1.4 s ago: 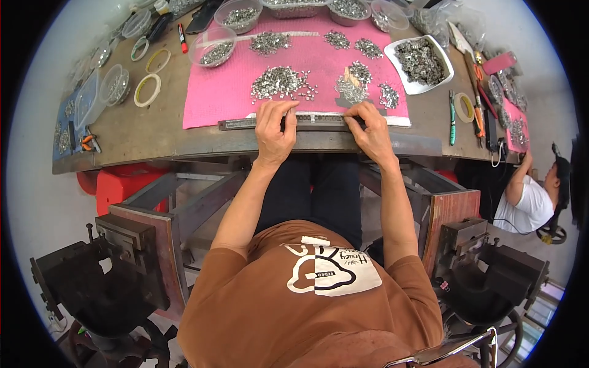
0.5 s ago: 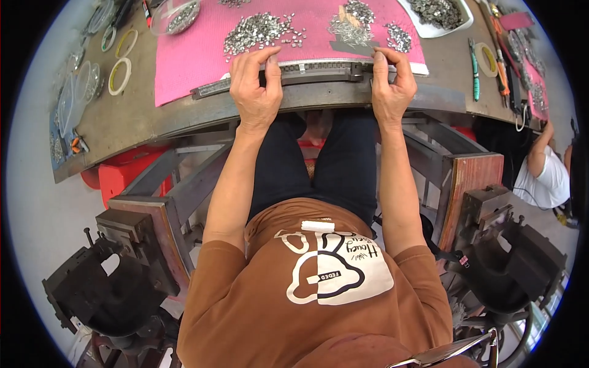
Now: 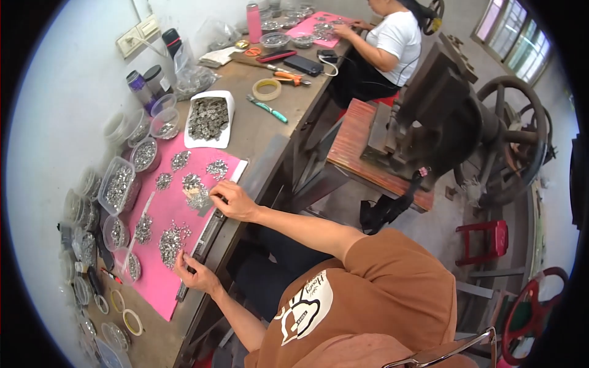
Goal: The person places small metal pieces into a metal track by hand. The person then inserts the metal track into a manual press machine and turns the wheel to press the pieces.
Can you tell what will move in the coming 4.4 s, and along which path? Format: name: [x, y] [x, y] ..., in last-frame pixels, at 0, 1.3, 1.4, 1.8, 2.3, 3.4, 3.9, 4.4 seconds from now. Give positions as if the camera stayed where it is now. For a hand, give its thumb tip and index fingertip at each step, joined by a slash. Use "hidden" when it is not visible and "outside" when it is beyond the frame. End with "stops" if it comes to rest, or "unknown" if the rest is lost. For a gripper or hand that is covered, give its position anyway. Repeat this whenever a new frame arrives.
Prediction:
long metal track: [208, 234] [216, 232] [221, 230] [214, 234] [212, 236] [220, 234] [221, 234] [219, 230]
left hand: [185, 255]/[181, 250] [198, 257]/[195, 252] [202, 252]/[199, 248] [188, 283]/[175, 279] [192, 287]/[179, 285] [226, 233]/[217, 224] [228, 235]/[218, 227] [228, 224]/[219, 216]
right hand: [213, 197]/[213, 195] [223, 191]/[222, 190] [231, 185]/[231, 184] [227, 187]/[227, 184] [223, 187]/[223, 186] [243, 215]/[237, 214] [201, 141]/[200, 140] [206, 128]/[205, 122]

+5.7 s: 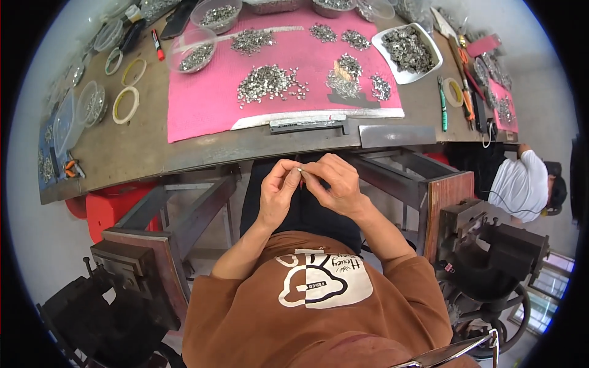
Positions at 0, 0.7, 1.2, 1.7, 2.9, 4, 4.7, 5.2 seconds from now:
small silver metal piece: [300, 170] [321, 155] hidden hidden hidden hidden hidden hidden
left hand: [296, 169]/[301, 169] [314, 152]/[319, 157] [305, 132]/[300, 111] [304, 134]/[301, 114] [247, 52]/[243, 50] [245, 50]/[244, 46] [237, 112]/[239, 106] [238, 114]/[235, 111]
right hand: [306, 171]/[305, 166] [336, 137]/[337, 133] [338, 117]/[339, 113] [340, 129]/[337, 120] [281, 41]/[284, 38] [314, 120]/[315, 116] [315, 124]/[316, 119] [276, 44]/[279, 40]

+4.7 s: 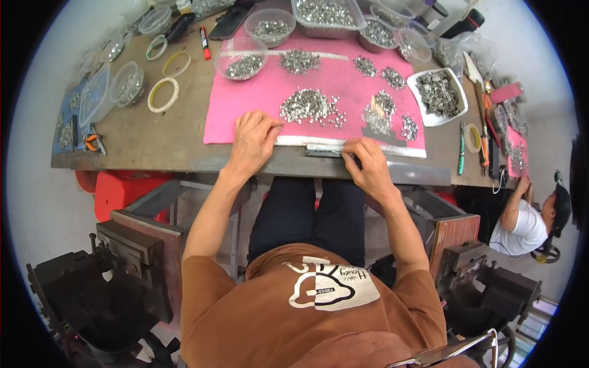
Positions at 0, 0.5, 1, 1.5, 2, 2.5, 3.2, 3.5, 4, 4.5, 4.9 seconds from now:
left hand: [276, 129]/[278, 123] [277, 131]/[274, 128] [278, 134]/[276, 130] [269, 130]/[269, 123] [281, 138]/[278, 133] [287, 122]/[285, 118] [266, 128]/[263, 123] [267, 126]/[266, 124] [274, 129]/[273, 125] [326, 146]/[326, 143] [331, 151]/[333, 146]
right hand: [346, 155]/[348, 151] [321, 70]/[324, 68] [324, 73]/[327, 70] [316, 66]/[323, 64] [332, 82]/[335, 81] [352, 124]/[356, 121] [347, 122]/[346, 117] [349, 123]/[348, 119] [349, 127]/[352, 123] [352, 151]/[354, 146] [347, 151]/[349, 148]

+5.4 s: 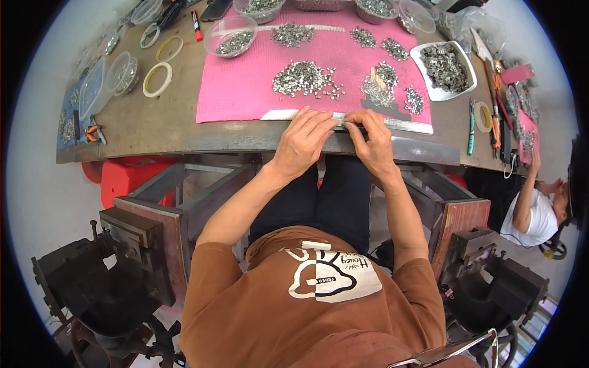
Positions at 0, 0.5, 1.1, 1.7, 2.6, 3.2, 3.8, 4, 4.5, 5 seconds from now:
left hand: [329, 133]/[332, 123] [327, 131]/[327, 118] [290, 97]/[287, 93] [295, 100]/[292, 95] [339, 123]/[340, 120] [341, 131]/[342, 122] [327, 133]/[329, 113] [330, 134]/[331, 111] [283, 50]/[280, 46] [287, 53]/[283, 49]
right hand: [348, 126]/[351, 121] [349, 126]/[351, 121] [348, 130]/[348, 125] [318, 35]/[322, 34] [353, 108]/[354, 104] [358, 111]/[360, 107] [352, 128]/[353, 124] [353, 137]/[354, 128] [370, 116]/[369, 113] [373, 51]/[375, 48]

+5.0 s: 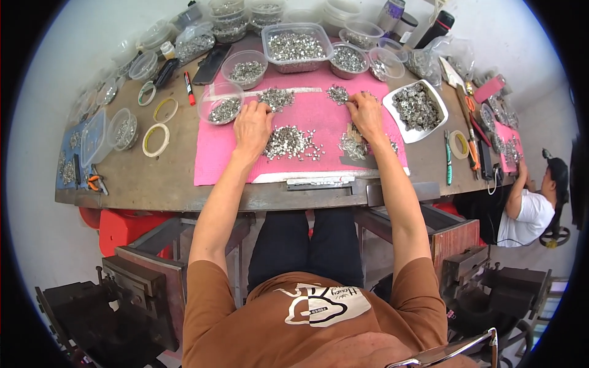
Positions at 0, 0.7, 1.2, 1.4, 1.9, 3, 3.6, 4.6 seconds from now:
long metal track: [319, 184] [319, 184] [319, 184] [319, 184] [332, 181] [335, 179] [335, 179] [318, 183]
left hand: [271, 115]/[268, 111] [300, 160]/[299, 157] [301, 162]/[301, 160] [300, 160]/[299, 157] [324, 176]/[325, 171] [331, 180]/[330, 173] [330, 179]/[328, 174] unknown
right hand: [349, 102]/[351, 99] [338, 159]/[340, 154] [338, 161]/[343, 157] [343, 161]/[347, 157] [344, 177]/[346, 175] [351, 176]/[350, 171] [352, 175]/[350, 170] [284, 103]/[292, 100]

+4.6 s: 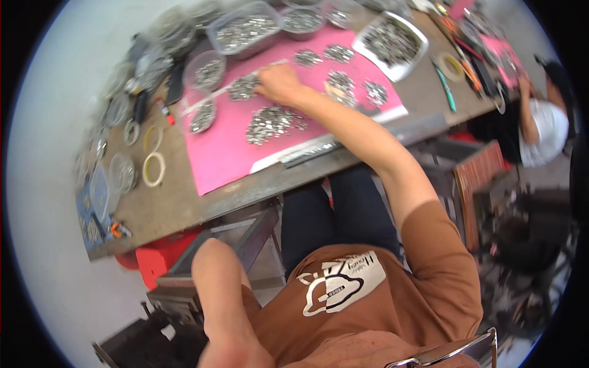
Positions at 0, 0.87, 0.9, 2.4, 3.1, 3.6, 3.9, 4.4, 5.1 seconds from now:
long metal track: [311, 153] [311, 153] [311, 153] [311, 153] [323, 147] [323, 147] [322, 147] [320, 152] [492, 192]
left hand: outside outside outside outside [322, 158]/[312, 138] unknown
right hand: [256, 88]/[264, 82] [277, 93]/[279, 91] [282, 99]/[285, 97] [312, 112]/[311, 109] [341, 135]/[342, 133] [340, 140]/[340, 137] [343, 146]/[335, 138] [356, 158]/[351, 132] [484, 221]/[494, 222]

